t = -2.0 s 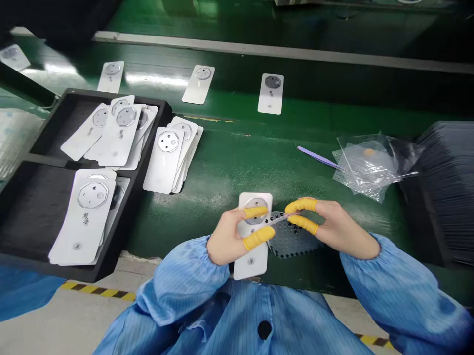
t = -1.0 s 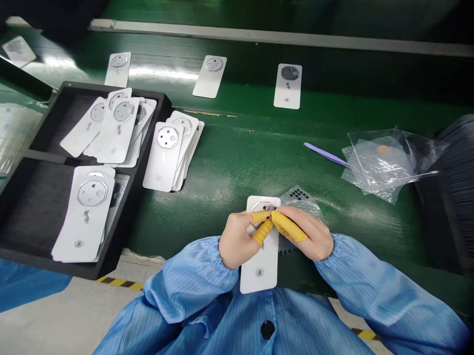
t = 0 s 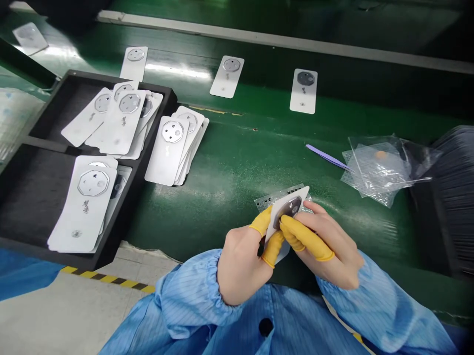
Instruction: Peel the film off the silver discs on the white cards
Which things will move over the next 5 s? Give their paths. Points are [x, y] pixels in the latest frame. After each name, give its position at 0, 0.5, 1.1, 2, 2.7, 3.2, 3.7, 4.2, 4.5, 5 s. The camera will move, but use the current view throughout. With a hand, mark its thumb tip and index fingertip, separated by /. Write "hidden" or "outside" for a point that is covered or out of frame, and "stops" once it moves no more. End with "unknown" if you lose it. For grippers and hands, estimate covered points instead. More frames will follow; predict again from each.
white card with silver disc: [283, 227] [272, 228] [286, 230] [291, 238] [286, 239] [295, 249] [295, 242] [291, 240] stops
left hand: [277, 237]/[279, 228] [265, 235]/[271, 232] [282, 240]/[287, 239] [293, 241]/[290, 206] [291, 250]/[291, 230] [296, 243]/[296, 212] [289, 232]/[295, 217] [290, 222]/[293, 223] [291, 221]/[296, 219] [291, 216]/[293, 222]
right hand: [295, 232]/[287, 223] [276, 240]/[269, 219] [291, 245]/[286, 222] [313, 239]/[293, 210] [289, 245]/[280, 227] unknown

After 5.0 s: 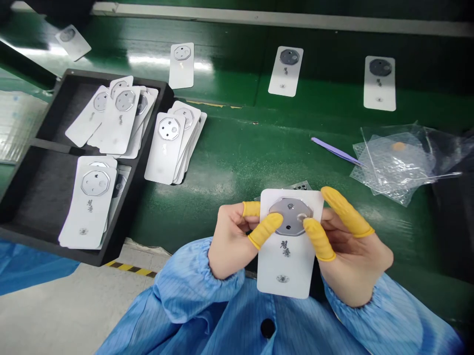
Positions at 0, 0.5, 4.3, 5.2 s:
white card with silver disc: [287, 244] [291, 249] [73, 206] [87, 204]
white card with silver disc: [286, 71] [286, 71] [224, 148] [199, 174]
left hand: [288, 221]/[291, 226] [289, 232]/[297, 224] [230, 146]/[227, 140] [215, 175]/[205, 142]
right hand: [301, 224]/[323, 201] [305, 226]/[329, 204] [58, 193]/[67, 169] [302, 204]/[305, 192]

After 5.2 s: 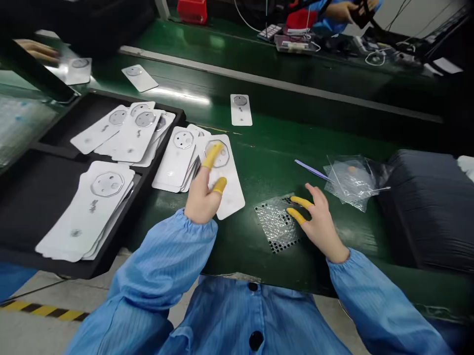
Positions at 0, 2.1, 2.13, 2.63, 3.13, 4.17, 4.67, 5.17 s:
white card with silver disc: [224, 176] [273, 219] [272, 218] [277, 217] [271, 226] [259, 233] stops
left hand: [226, 182]/[221, 155] [279, 239]/[270, 196] [279, 239]/[270, 196] [280, 243]/[283, 198] [280, 231]/[259, 193] [275, 218]/[268, 217] unknown
right hand: [293, 208]/[295, 200] [282, 245]/[277, 221] [282, 245]/[277, 221] [286, 244]/[287, 218] [284, 233]/[278, 208] [279, 230]/[270, 215] unknown

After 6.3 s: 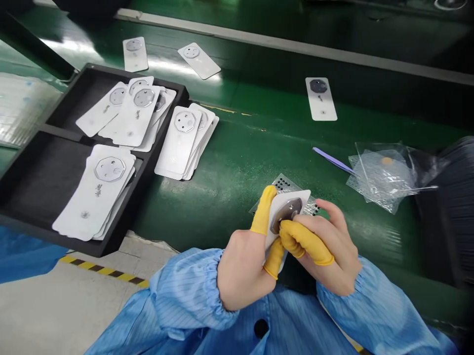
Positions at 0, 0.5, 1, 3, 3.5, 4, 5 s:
white card with silver disc: [285, 227] [280, 217] [288, 211] hidden hidden hidden hidden
white card with silver disc: [321, 99] [321, 99] [321, 99] [245, 159] [265, 232] stops
clear film sheet with black dots: [290, 193] [290, 193] [290, 193] [290, 193] [294, 227] [294, 215] [287, 229]
right hand: [294, 238]/[282, 234] [284, 248]/[278, 236] [289, 251]/[279, 234] [262, 181]/[263, 164] [289, 204]/[286, 194] [283, 217]/[275, 208] [278, 209]/[275, 209]

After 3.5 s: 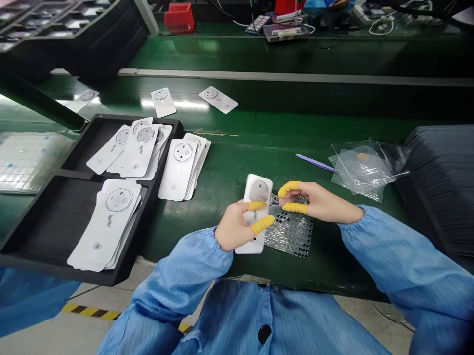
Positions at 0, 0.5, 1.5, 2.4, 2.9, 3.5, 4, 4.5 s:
white card with silver disc: [254, 214] [254, 214] [254, 214] [252, 229] [263, 225] [263, 227] [263, 228] [264, 217]
clear film sheet with black dots: [289, 227] [287, 216] [284, 230] [285, 203] stops
left hand: [271, 218]/[267, 207] [272, 227]/[276, 216] [265, 228]/[273, 218] [252, 232]/[235, 198] [269, 244]/[259, 201] [263, 231]/[248, 194] [266, 236]/[251, 197] [273, 252]/[262, 200]
right hand: [282, 207]/[278, 199] [278, 220]/[269, 212] [274, 213]/[270, 214] [275, 220]/[273, 217] [283, 240]/[269, 230] [278, 237]/[266, 220] [280, 238]/[267, 226] [281, 242]/[269, 217]

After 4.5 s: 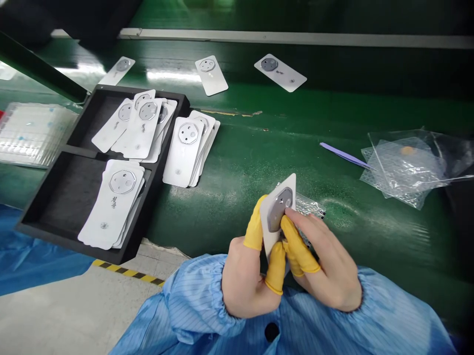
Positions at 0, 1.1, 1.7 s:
white card with silver disc: [278, 222] [265, 228] [261, 231]
left hand: [283, 259]/[278, 202] [271, 217]/[264, 209] [271, 215]/[264, 209]
right hand: [294, 250]/[284, 224] [282, 231]/[288, 202] [278, 231]/[287, 205]

